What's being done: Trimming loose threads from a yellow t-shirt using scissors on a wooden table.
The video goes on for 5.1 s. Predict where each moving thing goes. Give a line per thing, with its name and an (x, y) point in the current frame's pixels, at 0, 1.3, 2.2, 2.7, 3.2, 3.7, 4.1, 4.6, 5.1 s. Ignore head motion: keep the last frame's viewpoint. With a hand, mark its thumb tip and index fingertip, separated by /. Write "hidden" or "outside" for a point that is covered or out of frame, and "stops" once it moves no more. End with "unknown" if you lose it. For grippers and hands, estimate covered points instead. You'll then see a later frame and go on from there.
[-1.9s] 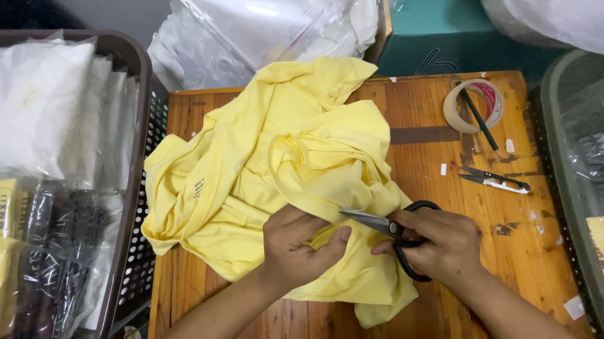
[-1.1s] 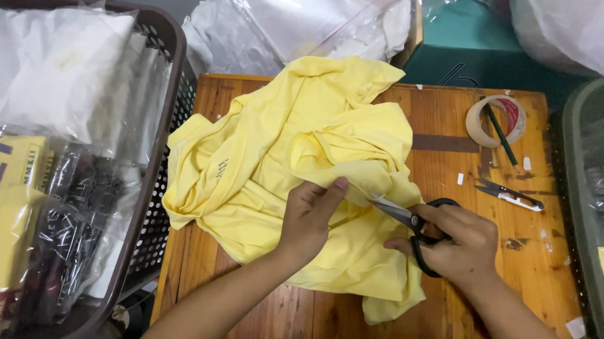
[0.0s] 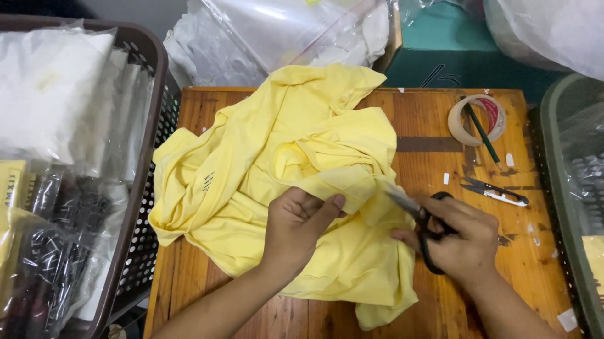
large black-handled scissors: (421, 214) (401, 224) stops
left hand: (340, 198)/(327, 216) (355, 215)/(352, 213) (356, 215)/(353, 213) (355, 215)/(352, 213) (359, 220)/(355, 220) (359, 219)/(355, 222) (344, 210)/(337, 241) (343, 209)/(338, 235) (347, 210)/(332, 241)
right hand: (391, 235)/(412, 199) (385, 233)/(401, 215) (402, 221)/(404, 217) (375, 246)/(400, 213) (386, 225)/(401, 214) (382, 224)/(399, 219) (372, 244)/(398, 215) (383, 227)/(400, 215) (385, 230)/(401, 217)

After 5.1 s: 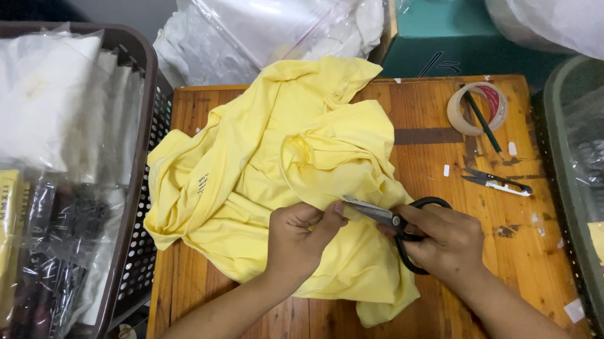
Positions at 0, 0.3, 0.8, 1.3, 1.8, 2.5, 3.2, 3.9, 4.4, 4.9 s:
large black-handled scissors: (395, 220) (394, 222) (394, 223) (394, 223) (393, 223) (393, 224) (391, 226) (393, 226) (393, 228) (428, 213)
left hand: (341, 208)/(327, 240) (343, 210)/(338, 234) (344, 211)/(339, 236) (343, 210)/(332, 236) (342, 209)/(330, 231) (343, 210)/(328, 234) (342, 210)/(329, 232) (343, 211)/(324, 235) (344, 209)/(323, 235) (338, 200)/(305, 231)
right hand: (382, 227)/(397, 213) (384, 224)/(399, 213) (382, 226)/(400, 215) (386, 226)/(401, 218) (370, 242)/(392, 213) (370, 239)/(394, 217) (377, 233)/(396, 224) (369, 242)/(395, 222) (377, 234)/(396, 228) (401, 221)/(419, 201)

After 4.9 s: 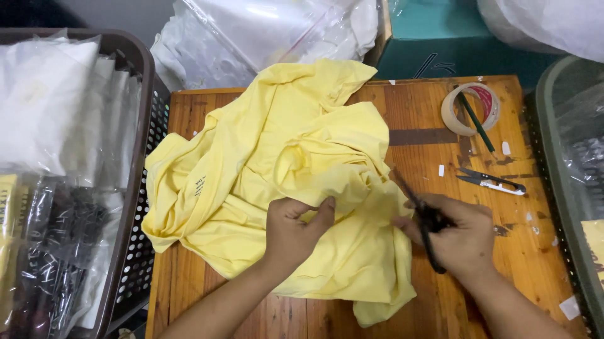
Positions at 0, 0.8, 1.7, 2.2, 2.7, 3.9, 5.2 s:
yellow t-shirt: (279, 186) (281, 187) (263, 201) (270, 206) (269, 208) (270, 195) (265, 184)
large black-handled scissors: (422, 213) (439, 167) (416, 177) stops
left hand: (333, 200)/(300, 232) (320, 194)/(316, 206) (314, 211)/(338, 204) (274, 193)/(300, 198) (205, 158)/(222, 172) (200, 153)/(219, 157) (287, 178)/(286, 205)
right hand: (395, 220)/(413, 201) (447, 195)/(447, 166) (348, 195)/(348, 186) (371, 216)/(404, 156) (369, 185)/(364, 174) (367, 196)/(358, 175) (371, 187)/(365, 189)

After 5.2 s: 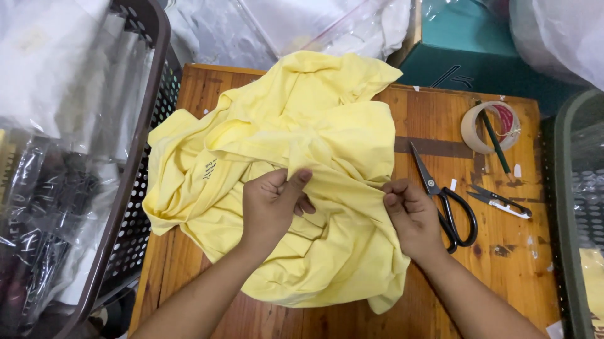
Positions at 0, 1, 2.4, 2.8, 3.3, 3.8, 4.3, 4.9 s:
yellow t-shirt: (283, 174) (283, 172) (276, 169) (271, 168) (267, 181) (279, 183) (272, 190) (288, 180)
left hand: (310, 171)/(303, 199) (219, 130)/(224, 125) (286, 169)/(240, 101) (278, 164)/(245, 111) (227, 135)/(220, 114) (208, 140)/(207, 139) (198, 190)/(206, 116) (167, 172)/(164, 113)
right hand: (391, 192)/(383, 192) (387, 199)/(383, 184) (348, 263)/(343, 262) (328, 270)/(326, 272) (324, 317)/(315, 311) (351, 218)/(358, 199) (336, 186)/(343, 176) (451, 134)/(453, 134)

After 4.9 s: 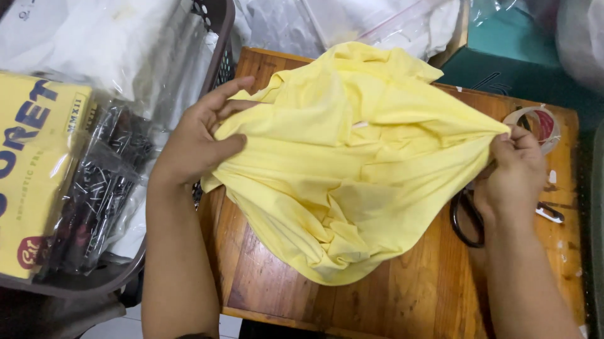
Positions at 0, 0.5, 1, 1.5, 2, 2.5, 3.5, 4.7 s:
yellow t-shirt: (344, 158) (343, 154) (332, 148) (332, 146) (333, 150) (343, 149) (346, 143) (350, 145)
left hand: (243, 138)/(250, 84) (246, 125)/(252, 90) (321, 201)/(327, 172) (341, 216)/(335, 213) (378, 217)/(356, 224) (390, 208)/(404, 215) (410, 240)/(414, 203) (408, 203)/(408, 193)
right hand: (500, 131)/(502, 131) (477, 162)/(488, 145) (353, 226)/(345, 218) (370, 216)/(361, 216) (378, 244)/(373, 247) (403, 241)/(407, 238) (413, 216)/(414, 208) (406, 206)/(411, 203)

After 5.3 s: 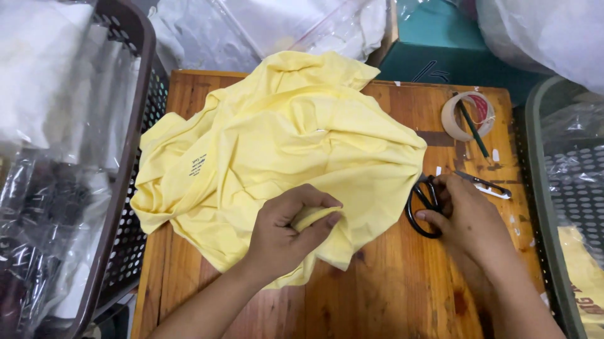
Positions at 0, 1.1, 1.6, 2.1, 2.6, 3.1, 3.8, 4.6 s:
large black-handled scissors: (423, 180) (367, 215) (369, 225) (368, 227) (367, 227) (368, 228) stops
left hand: (335, 215)/(334, 211) (325, 218)/(323, 208) (323, 231)/(328, 211) (325, 234)/(324, 211) (325, 232)/(327, 212) (323, 234)/(328, 214) (329, 238)/(327, 209) (331, 241)/(329, 210)
right hand: (420, 216)/(435, 190) (367, 285)/(356, 205) (356, 266)/(361, 218) (355, 277)/(360, 219) (353, 276)/(359, 216) (352, 254)/(365, 217) (358, 262)/(365, 216) (362, 249)/(363, 220)

